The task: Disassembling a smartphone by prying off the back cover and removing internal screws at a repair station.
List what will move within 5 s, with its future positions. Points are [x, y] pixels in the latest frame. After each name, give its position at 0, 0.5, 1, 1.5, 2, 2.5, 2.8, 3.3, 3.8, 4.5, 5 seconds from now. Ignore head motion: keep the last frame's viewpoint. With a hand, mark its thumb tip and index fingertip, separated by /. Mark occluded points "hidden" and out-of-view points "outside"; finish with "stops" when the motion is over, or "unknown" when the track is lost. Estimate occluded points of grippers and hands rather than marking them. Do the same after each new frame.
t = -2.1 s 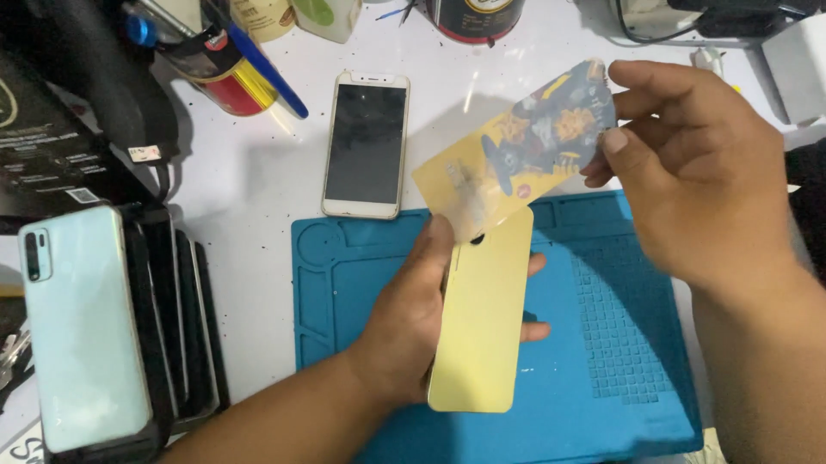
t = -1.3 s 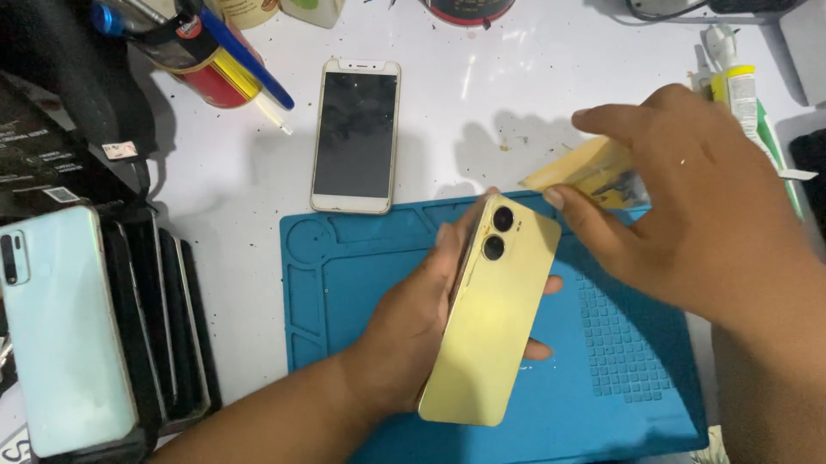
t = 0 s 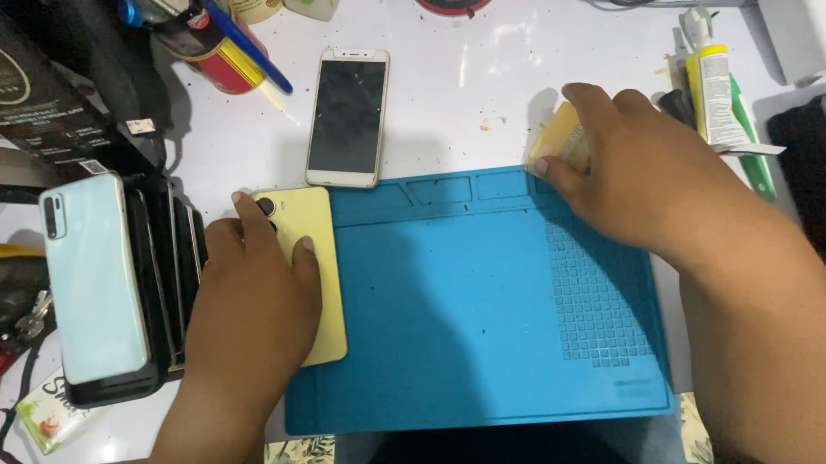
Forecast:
yellow illustrated plastic card: [560, 139] [561, 137] [566, 129] [565, 120] [563, 108] [563, 108] [563, 108] [563, 108] [563, 108] [620, 143] [593, 121]
white and gold smartphone: [348, 119] [353, 111] [382, 98] [474, 216] [465, 258] [449, 259] [447, 261] [443, 262] [438, 256] [446, 263] [455, 266]
left hand: [302, 241]/[239, 192] [386, 156]/[299, 96] [379, 129]/[353, 168] [463, 205]/[475, 216] [475, 246]/[458, 200] [474, 247]/[446, 208] [472, 242]/[448, 209] [470, 240]/[445, 209] [491, 222]/[454, 192] [504, 235]/[476, 213] [491, 248]/[470, 230]
right hand: [542, 162]/[573, 96] [546, 159]/[571, 93] [542, 142]/[570, 63] [538, 158]/[516, 126] [526, 197]/[488, 142] [505, 201]/[474, 148] [504, 199]/[480, 154] [495, 194]/[475, 154] [512, 171]/[487, 141] [688, 135]/[679, 135] [720, 235]/[732, 247]

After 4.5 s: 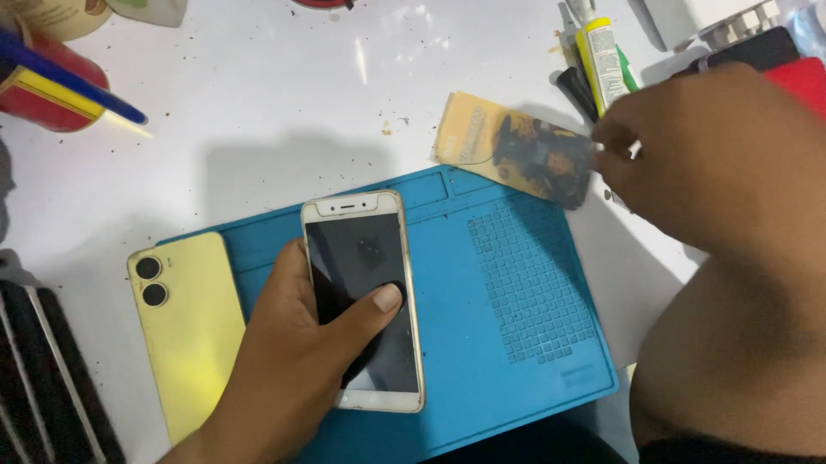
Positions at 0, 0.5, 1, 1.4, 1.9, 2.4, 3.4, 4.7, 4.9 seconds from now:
white and gold smartphone: [363, 302] [371, 307] [361, 317] [355, 330] [349, 319] [349, 296] [350, 288] [356, 310] [361, 316]
Yaxun metal pry tool: hidden hidden [615, 219] [520, 244] [443, 144] [460, 184] [482, 197] [474, 193] [474, 191]
left hand: [410, 275]/[381, 245] [400, 290]/[378, 265] [381, 293]/[375, 249] [368, 289]/[382, 252] [363, 271]/[380, 246] [370, 263]/[368, 221] [371, 268]/[354, 230] [367, 262]/[374, 231] [371, 265]/[376, 236]
right hand: [583, 126]/[575, 126] [630, 217]/[642, 226] [628, 226]/[643, 211] [510, 174]/[463, 134] [419, 186]/[409, 184] [423, 199]/[434, 195] [418, 208]/[446, 204] [414, 207]/[429, 207] [416, 212]/[428, 211]

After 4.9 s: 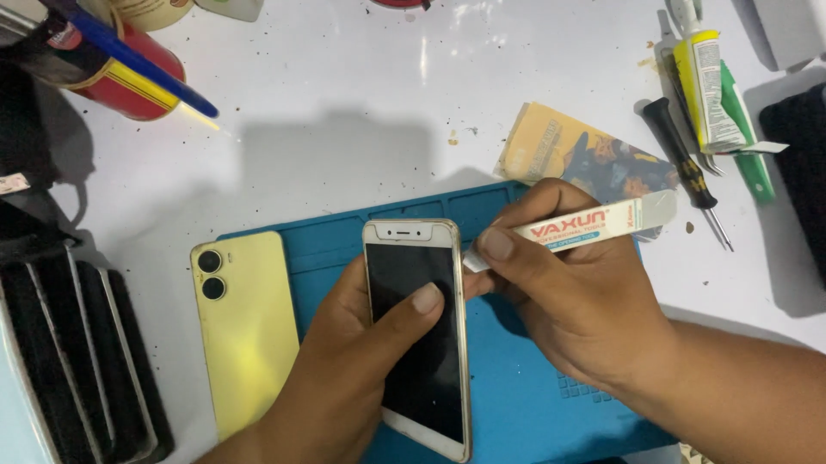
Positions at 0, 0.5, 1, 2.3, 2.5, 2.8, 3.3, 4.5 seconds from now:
white and gold smartphone: [418, 338] [420, 324] [418, 322] [413, 314] [419, 318] [433, 341] [418, 308] [369, 285]
Yaxun metal pry tool: [573, 229] [598, 256] [577, 233] [569, 217] [567, 217] [544, 214] [533, 205] [506, 218]
left hand: [436, 288]/[437, 252] [449, 297]/[412, 250] [439, 286]/[425, 244] [444, 293]/[410, 249] [442, 288]/[419, 247] [442, 292]/[455, 246] [439, 285]/[420, 246] [432, 252]/[414, 213]
right hand: [492, 238]/[503, 237] [486, 241]/[508, 251] [496, 237]/[507, 239] [498, 224]/[494, 241] [500, 220]/[494, 249] [505, 220]/[501, 249] [469, 229]/[478, 259] [491, 196]/[479, 219]

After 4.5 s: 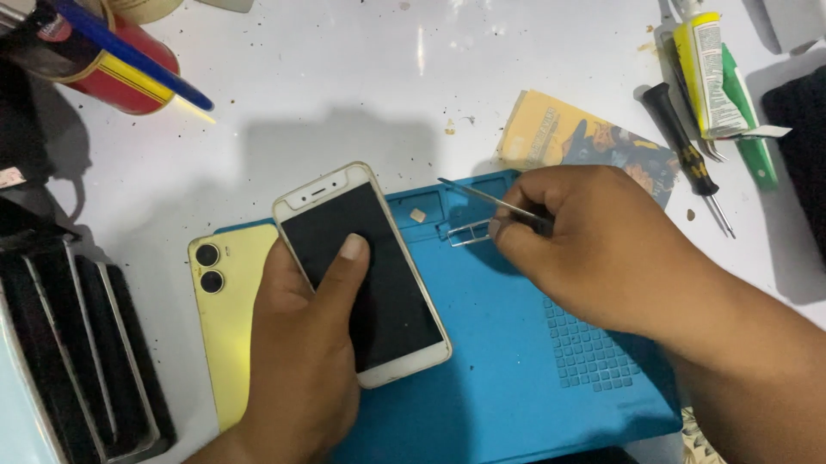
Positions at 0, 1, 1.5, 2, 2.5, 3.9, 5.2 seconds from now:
white and gold smartphone: [363, 275] [364, 282] [420, 306] [409, 264] [487, 287] [499, 291] [448, 312]
Yaxun metal pry tool: [501, 205] [464, 201] [525, 174] [490, 228] [561, 286] [670, 258] [569, 406]
metal SIM tray: [471, 233] [410, 214] stops
left hand: [425, 240]/[408, 202] [417, 250]/[407, 206] [417, 278]/[407, 229] [395, 269]/[403, 217] [449, 313]/[449, 253] [450, 325]/[461, 281] [447, 325]/[458, 297]
right hand: [485, 183]/[473, 207] [474, 186]/[445, 193] [510, 159]/[461, 195] [452, 282]/[459, 274] [546, 278]/[492, 264] [630, 246]/[590, 235] [490, 357]/[458, 331]

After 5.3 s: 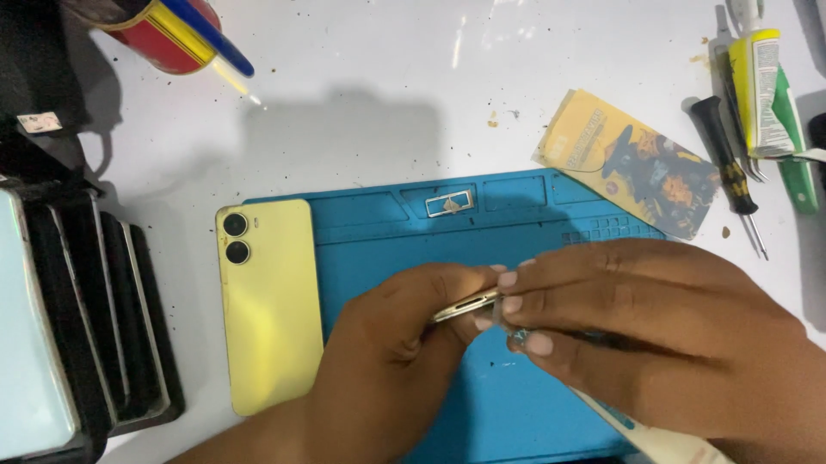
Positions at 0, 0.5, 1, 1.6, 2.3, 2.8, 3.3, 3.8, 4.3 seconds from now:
white and gold smartphone: [488, 299] [483, 304] [482, 302] [500, 293] [528, 270] [529, 270] [509, 269] [525, 270] [536, 267]
Yaxun metal pry tool: [617, 415] [629, 405] [607, 415] [647, 413] [712, 351] [746, 299] [701, 282] [750, 247] [764, 296]
left hand: [491, 313]/[501, 282] [488, 318]/[501, 281] [484, 317]/[501, 276] [498, 321]/[508, 276] [490, 305]/[499, 265] [490, 304]/[498, 261] [474, 288]/[481, 261] [487, 308]/[497, 262] [487, 305]/[497, 268]
right hand: [534, 346]/[515, 318] [530, 348]/[521, 330] [515, 340]/[506, 320] [546, 326]/[537, 310] [609, 308]/[579, 275] [620, 280]/[615, 254] [595, 266]/[588, 248] [582, 270]/[580, 242] [642, 302]/[668, 279]

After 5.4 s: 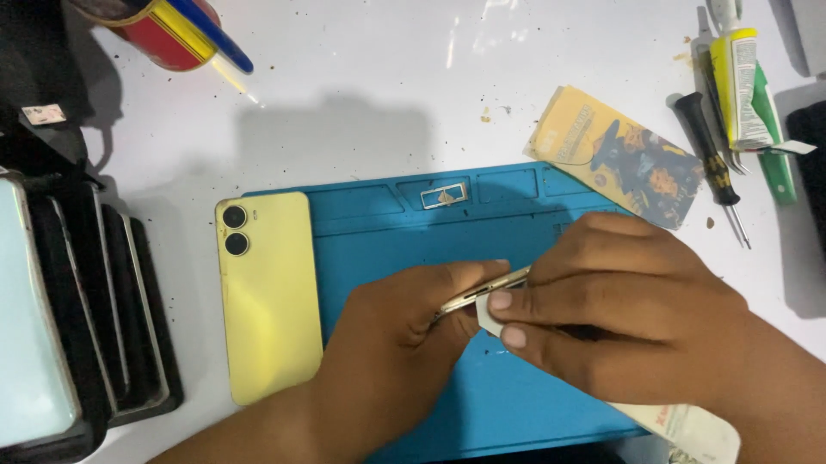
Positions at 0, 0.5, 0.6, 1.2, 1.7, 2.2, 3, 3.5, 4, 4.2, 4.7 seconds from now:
white and gold smartphone: [506, 281] [484, 294] [478, 296] [486, 305] [512, 263] [509, 256] [499, 261] [499, 253] [530, 265] [535, 282] [541, 283]
Yaxun metal pry tool: [626, 403] [626, 407] [621, 422] [652, 384] [712, 279] [731, 273] [694, 272] [707, 187] [804, 229] [801, 267] [815, 294]
left hand: [481, 310]/[504, 266] [494, 315]/[509, 269] [488, 312]/[509, 271] [492, 318]/[506, 278] [468, 286]/[480, 257] [460, 281]/[470, 261] [458, 282]/[467, 254] [455, 284]/[449, 266] [488, 312]/[474, 310] [497, 319]/[495, 303] [498, 322]/[500, 306]
right hand: [500, 328]/[508, 327] [505, 322]/[502, 309] [494, 323]/[491, 309] [508, 348]/[519, 330] [616, 310]/[570, 272] [632, 293]/[600, 255] [606, 249]/[584, 227] [592, 223]/[592, 206] [704, 247]/[779, 206] [673, 281]/[750, 250] [668, 269]/[716, 254]

